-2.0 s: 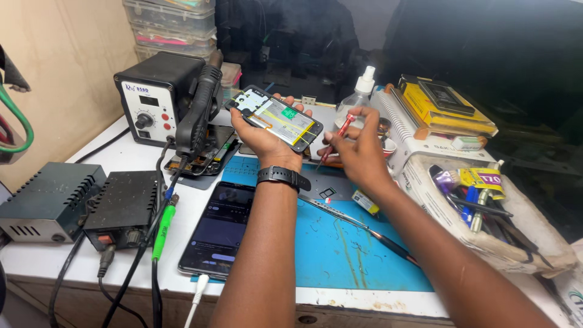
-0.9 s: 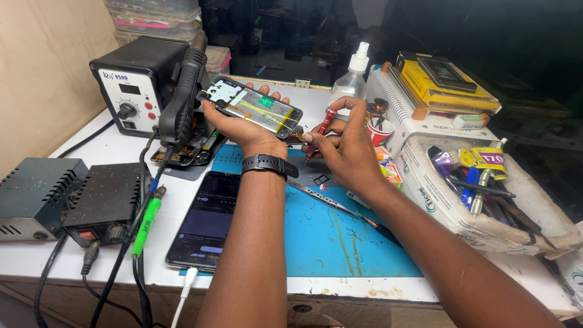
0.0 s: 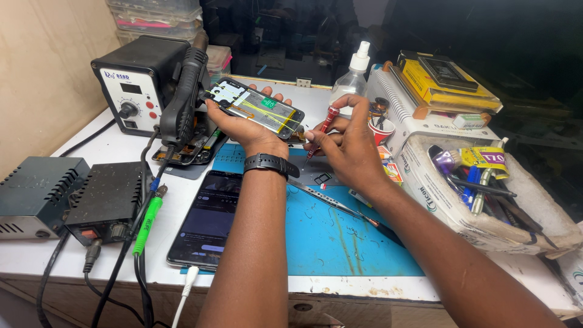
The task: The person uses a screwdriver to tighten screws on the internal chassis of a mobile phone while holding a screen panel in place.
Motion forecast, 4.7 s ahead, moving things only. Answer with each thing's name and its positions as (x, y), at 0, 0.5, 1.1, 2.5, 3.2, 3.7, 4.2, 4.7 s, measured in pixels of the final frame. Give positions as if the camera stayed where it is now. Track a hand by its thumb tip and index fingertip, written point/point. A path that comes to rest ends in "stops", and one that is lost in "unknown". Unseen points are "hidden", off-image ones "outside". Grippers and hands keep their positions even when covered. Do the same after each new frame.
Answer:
opened smartphone with yellow rubber bands: (256, 108) (272, 113) (295, 120) stops
red precision screwdriver: (322, 133) (355, 107) (361, 103) (357, 108) stops
left hand: (207, 109)/(249, 86) (228, 105)/(273, 94) (254, 107)/(298, 102) (256, 104)/(297, 100) stops
right hand: (314, 132)/(334, 109) (350, 100)/(379, 81) (355, 97)/(386, 76) (352, 100)/(379, 80) (350, 101)/(380, 80) (353, 99)/(381, 78) (351, 100)/(379, 79) (348, 100)/(377, 79)

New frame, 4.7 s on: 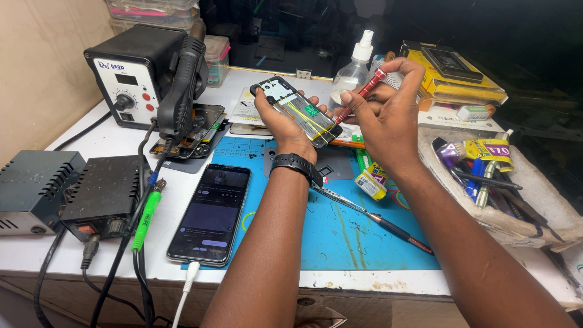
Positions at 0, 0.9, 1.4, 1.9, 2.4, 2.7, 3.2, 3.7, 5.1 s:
opened smartphone with yellow rubber bands: (296, 111) (288, 110) (267, 111) (267, 110) (265, 110) (265, 111) (289, 103) (296, 101) (301, 109)
red precision screwdriver: (357, 99) (358, 100) (334, 134) (336, 130) (345, 151) (338, 163) (354, 114) (346, 121) (361, 105)
left hand: (256, 94)/(299, 93) (245, 94)/(288, 92) (222, 104)/(259, 95) (224, 104)/(260, 95) (221, 102)/(258, 96) (222, 102)/(257, 95) (247, 79)/(292, 81) (261, 75)/(300, 74) (256, 86)/(306, 83)
right hand: (350, 93)/(380, 71) (352, 92)/(381, 68) (321, 134)/(338, 104) (324, 124)/(343, 98) (333, 174)/(339, 162) (329, 182)/(334, 170) (333, 127)/(340, 114) (334, 134)/(332, 118) (343, 109)/(349, 121)

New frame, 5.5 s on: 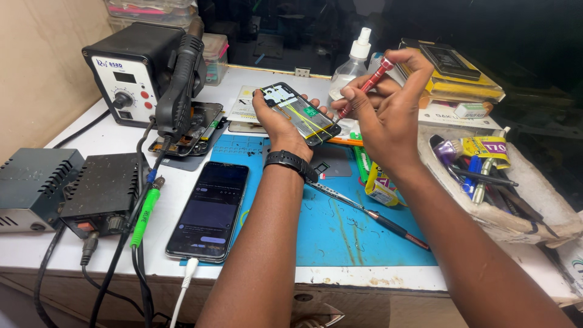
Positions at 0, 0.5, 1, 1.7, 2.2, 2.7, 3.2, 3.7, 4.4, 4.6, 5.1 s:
red precision screwdriver: (361, 91) (355, 98) (357, 98) (346, 99) (347, 99) (345, 100) (340, 98) (345, 100) (342, 102) (347, 100) (343, 104)
left hand: (253, 93)/(298, 95) (258, 94)/(296, 93) (258, 95)/(295, 93) (259, 93)/(301, 95) (262, 94)/(305, 96) (264, 97)/(299, 90) stops
right hand: (352, 90)/(387, 64) (346, 96)/(377, 69) (346, 97)/(377, 69) (346, 93)/(364, 72) (350, 92)/(363, 73) (328, 109)/(357, 72) (342, 99)/(352, 64) (341, 99)/(360, 72) (337, 109)/(356, 76) (331, 110)/(364, 76) (328, 115)/(359, 78)

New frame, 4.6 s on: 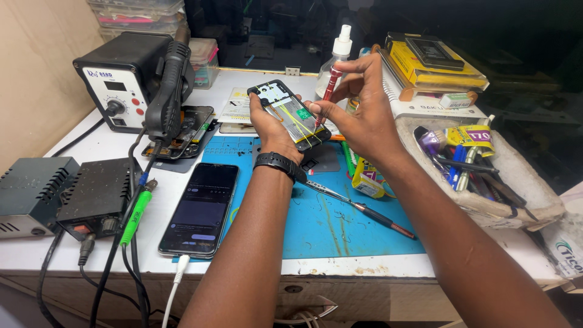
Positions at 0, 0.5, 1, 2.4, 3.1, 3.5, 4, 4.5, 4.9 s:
opened smartphone with yellow rubber bands: (289, 115) (289, 115) (288, 108) (292, 82) (295, 79) (283, 83) (276, 84) (242, 104) (240, 104)
red precision screwdriver: (327, 95) (324, 99) (364, 68) (339, 96) (341, 95) (330, 99) (327, 102) (311, 140) (301, 150)
left hand: (250, 98)/(287, 90) (250, 97)/(288, 90) (243, 93)/(293, 89) (281, 67)/(283, 60) (272, 66)/(275, 62) (303, 72)/(263, 69) (295, 72)/(257, 69) (201, 85)/(236, 88) (194, 94)/(235, 90)
right hand: (313, 105)/(342, 70) (310, 110)/(337, 73) (352, 72)/(367, 40) (325, 95)/(325, 112) (327, 94)/(325, 109) (316, 100)/(316, 112) (316, 96)/(311, 109) (299, 155)/(306, 150) (296, 164)/(300, 156)

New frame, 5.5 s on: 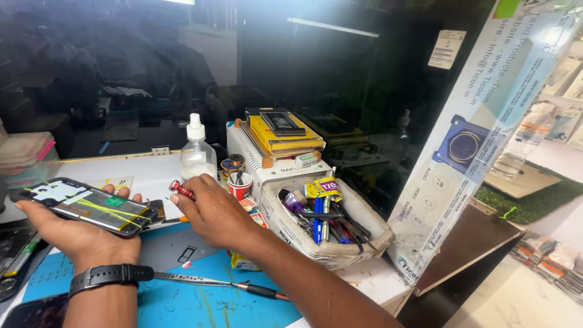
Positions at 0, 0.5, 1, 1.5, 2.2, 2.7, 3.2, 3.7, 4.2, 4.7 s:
opened smartphone with yellow rubber bands: (89, 206) (172, 205) (186, 212) (189, 214) (192, 215) (195, 214) stops
red precision screwdriver: (186, 191) (211, 169) (204, 180) (210, 182) (224, 176) (225, 178) (227, 178) (226, 171) (208, 186) (205, 187)
left hand: (16, 214)/(78, 182) (134, 167)/(189, 171) (161, 170)/(203, 178) (165, 174)/(210, 183) (172, 175)/(214, 185) (169, 175)/(216, 184) (171, 175)/(218, 184) (165, 174)/(217, 184) (172, 177)/(210, 182) (170, 179)/(206, 182)
right hand: (178, 197)/(189, 195) (191, 176)/(192, 173) (195, 186)/(189, 180) (190, 193)/(190, 185) (196, 193)/(206, 185) (195, 187)/(213, 185) (198, 187)/(215, 184) (197, 176)/(205, 181) (190, 194)/(198, 188) (191, 196)/(197, 187)

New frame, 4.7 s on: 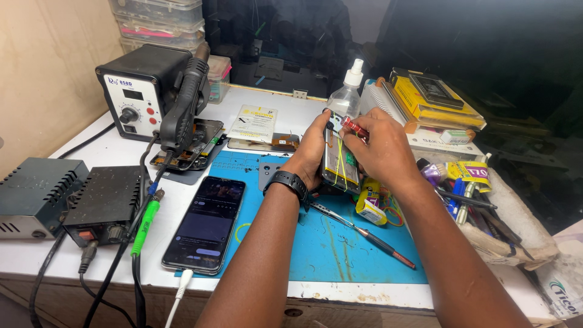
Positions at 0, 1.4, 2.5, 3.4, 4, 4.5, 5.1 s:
red precision screwdriver: (358, 129) (365, 115) (371, 120) (370, 124) (367, 125) (373, 125) (378, 126)
left hand: (327, 113)/(353, 127) (321, 106)/(362, 125) (336, 110)/(372, 132) (331, 110)/(370, 127) (332, 113)/(365, 132) (336, 113)/(367, 132) (341, 118)/(362, 130)
right hand: (344, 135)/(350, 128) (352, 118)/(357, 131) (350, 127)/(356, 127) (348, 129)/(348, 132) (344, 133)/(352, 134) (346, 137)/(353, 134) (354, 125)/(357, 136)

